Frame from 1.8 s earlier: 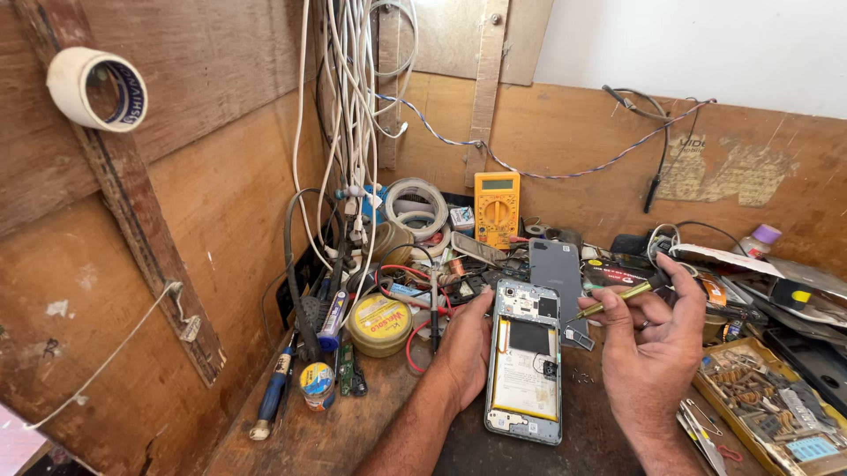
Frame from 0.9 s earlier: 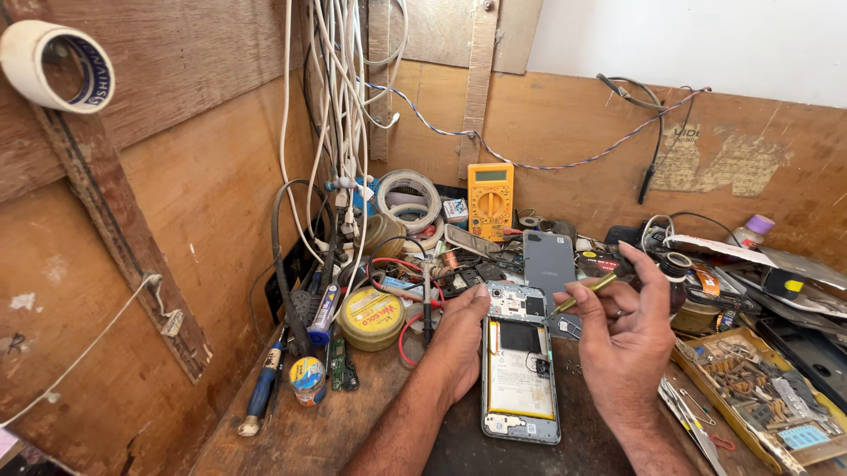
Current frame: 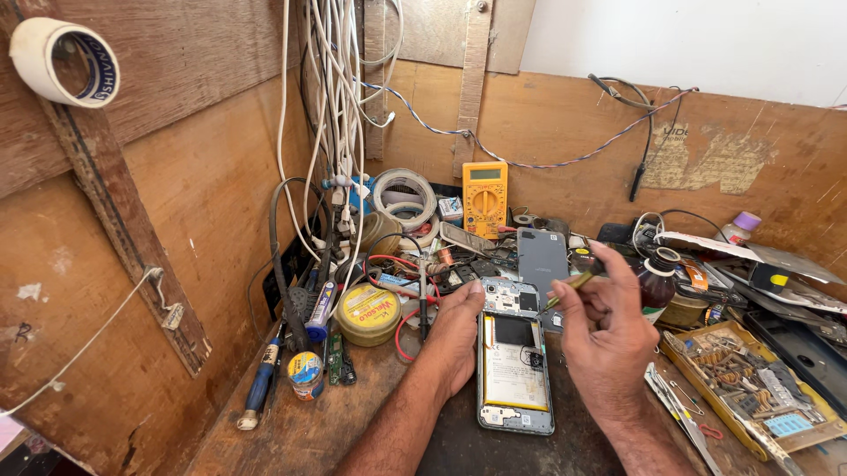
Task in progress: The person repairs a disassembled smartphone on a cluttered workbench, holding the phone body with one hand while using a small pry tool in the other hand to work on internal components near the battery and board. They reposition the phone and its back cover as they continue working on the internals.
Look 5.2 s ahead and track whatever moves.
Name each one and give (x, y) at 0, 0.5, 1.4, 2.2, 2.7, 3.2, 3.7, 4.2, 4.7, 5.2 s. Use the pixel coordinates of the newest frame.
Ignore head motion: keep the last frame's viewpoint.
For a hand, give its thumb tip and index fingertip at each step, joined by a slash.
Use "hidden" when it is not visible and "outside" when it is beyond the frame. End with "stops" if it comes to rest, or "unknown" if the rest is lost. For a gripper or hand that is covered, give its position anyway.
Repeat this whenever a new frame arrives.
small brass screwdriver with black cap: (570, 288) (571, 286) (566, 286) (567, 287) (560, 288) (568, 280) (578, 287) (573, 285) (568, 285) (576, 308)
right hand: (563, 287)/(597, 243) (562, 288)/(594, 240) (553, 290)/(584, 238) (564, 284)/(586, 236) (560, 290)/(574, 240) (562, 286)/(589, 237) (573, 278)/(599, 239) (575, 284)/(600, 236) (563, 288)/(594, 231) (551, 319)/(559, 314)

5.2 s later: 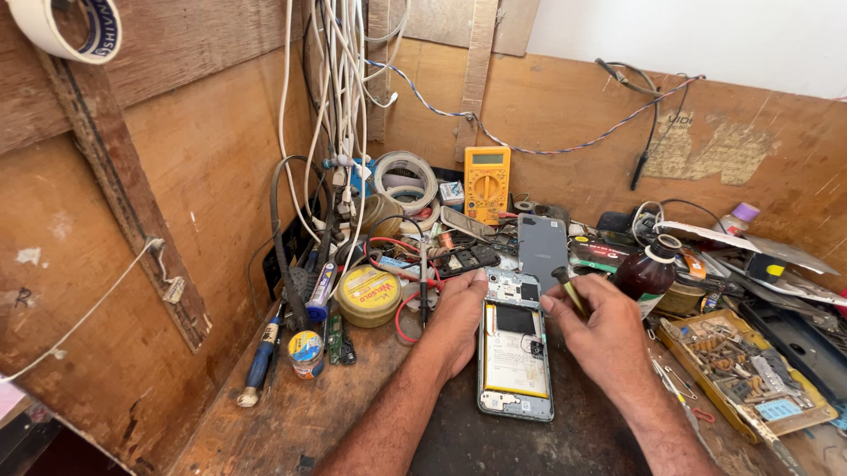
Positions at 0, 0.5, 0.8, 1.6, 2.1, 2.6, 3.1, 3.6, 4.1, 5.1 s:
small brass screwdriver with black cap: (573, 295) (560, 298) (557, 300) (601, 266) (567, 277) (562, 280) (553, 277) stops
right hand: (548, 306)/(556, 301) (541, 306)/(552, 300) (544, 308)/(559, 298) (596, 268)/(589, 256) (567, 275)/(602, 230) (556, 277)/(592, 237) (549, 278)/(578, 224) (539, 282)/(564, 229) (553, 274)/(575, 227) (556, 265)/(582, 222)

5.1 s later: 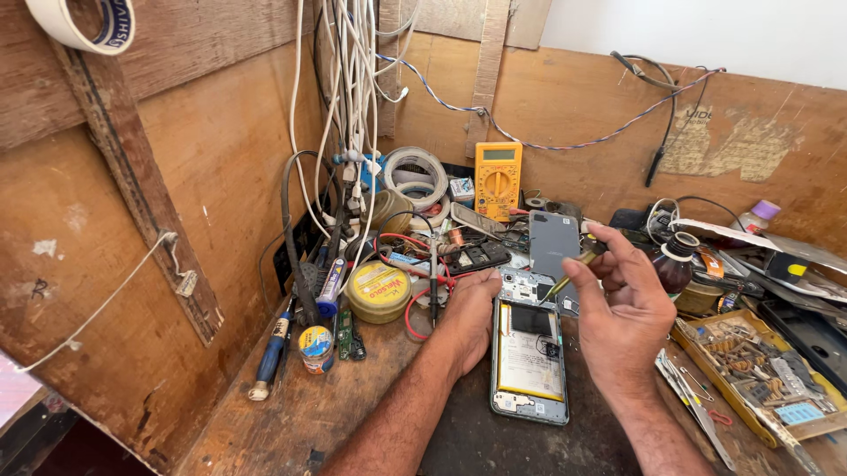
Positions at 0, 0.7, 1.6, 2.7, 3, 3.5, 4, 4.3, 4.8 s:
small brass screwdriver with black cap: (568, 275) (572, 273) (576, 265) (558, 266) (553, 267) (540, 264) (550, 267) (543, 265) (552, 262)
right hand: (569, 262)/(596, 219) (573, 259)/(603, 211) (570, 259)/(603, 208) (551, 276)/(595, 217) (545, 275)/(586, 217) (525, 272)/(555, 217) (540, 273)/(578, 216) (529, 272)/(560, 216) (536, 262)/(567, 213)

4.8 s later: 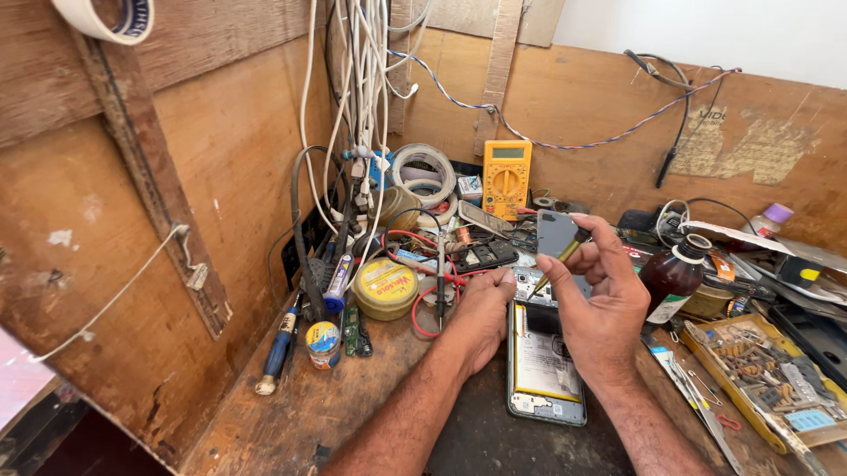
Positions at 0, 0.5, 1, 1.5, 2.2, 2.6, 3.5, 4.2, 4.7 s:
small brass screwdriver with black cap: (560, 262) (560, 263) (559, 261) (559, 268) (560, 265) (573, 262) (535, 266) (543, 264) (545, 264)
right hand: (543, 262)/(576, 213) (561, 262)/(584, 214) (541, 267)/(577, 213) (559, 261)/(584, 213) (556, 270)/(592, 208) (568, 267)/(611, 209) (520, 275)/(550, 221) (524, 277)/(560, 218) (533, 266)/(563, 214)

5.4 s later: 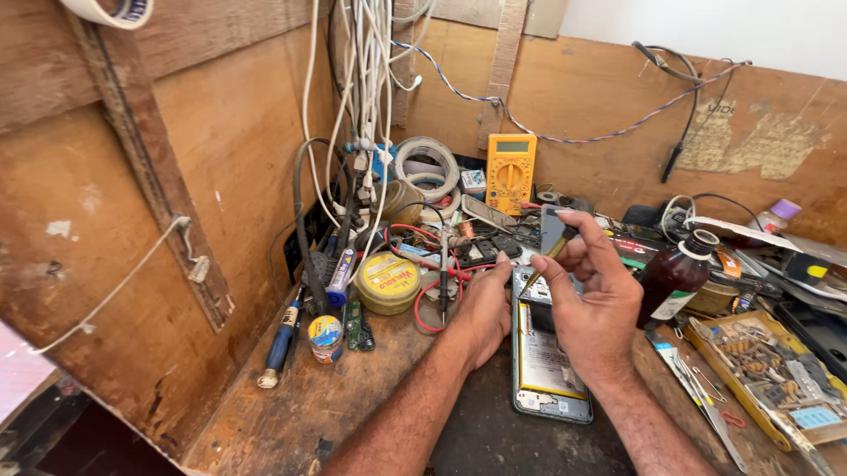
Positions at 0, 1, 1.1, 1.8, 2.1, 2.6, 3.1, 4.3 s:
right hand: (536, 261)/(564, 208) (533, 265)/(568, 210) (533, 268)/(567, 211) (531, 271)/(562, 211) (530, 271)/(566, 210) (523, 276)/(561, 212) (529, 277)/(565, 215) (533, 270)/(569, 212)

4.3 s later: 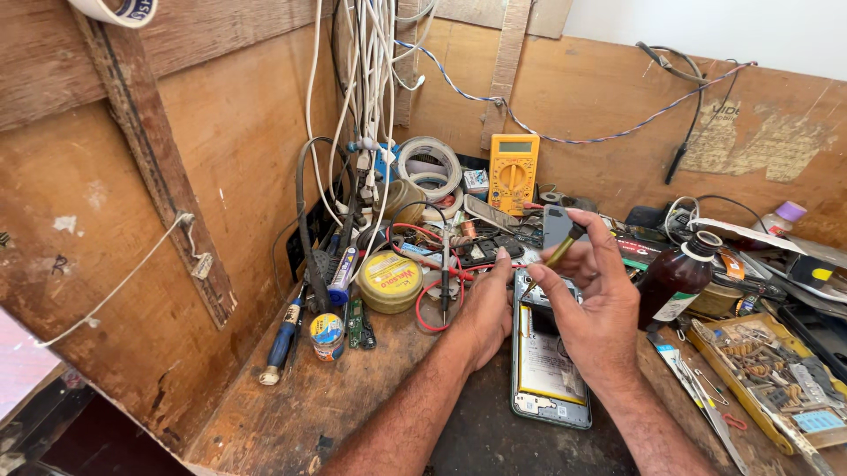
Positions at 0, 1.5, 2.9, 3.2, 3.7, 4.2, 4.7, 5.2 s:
small brass screwdriver with black cap: (552, 260) (556, 259) (548, 291) (546, 293) (561, 292) (611, 265) (584, 265) (575, 271)
left hand: (501, 251)/(538, 267) (504, 251)/(539, 270) (512, 261)/(536, 277) (523, 279)/(543, 276) (526, 273)/(547, 274) stops
right hand: (535, 271)/(571, 213) (551, 260)/(587, 202) (540, 302)/(547, 293) (542, 303)/(551, 294) (544, 300)/(554, 289) (610, 253)/(611, 245) (572, 272)/(625, 218) (567, 275)/(611, 221)

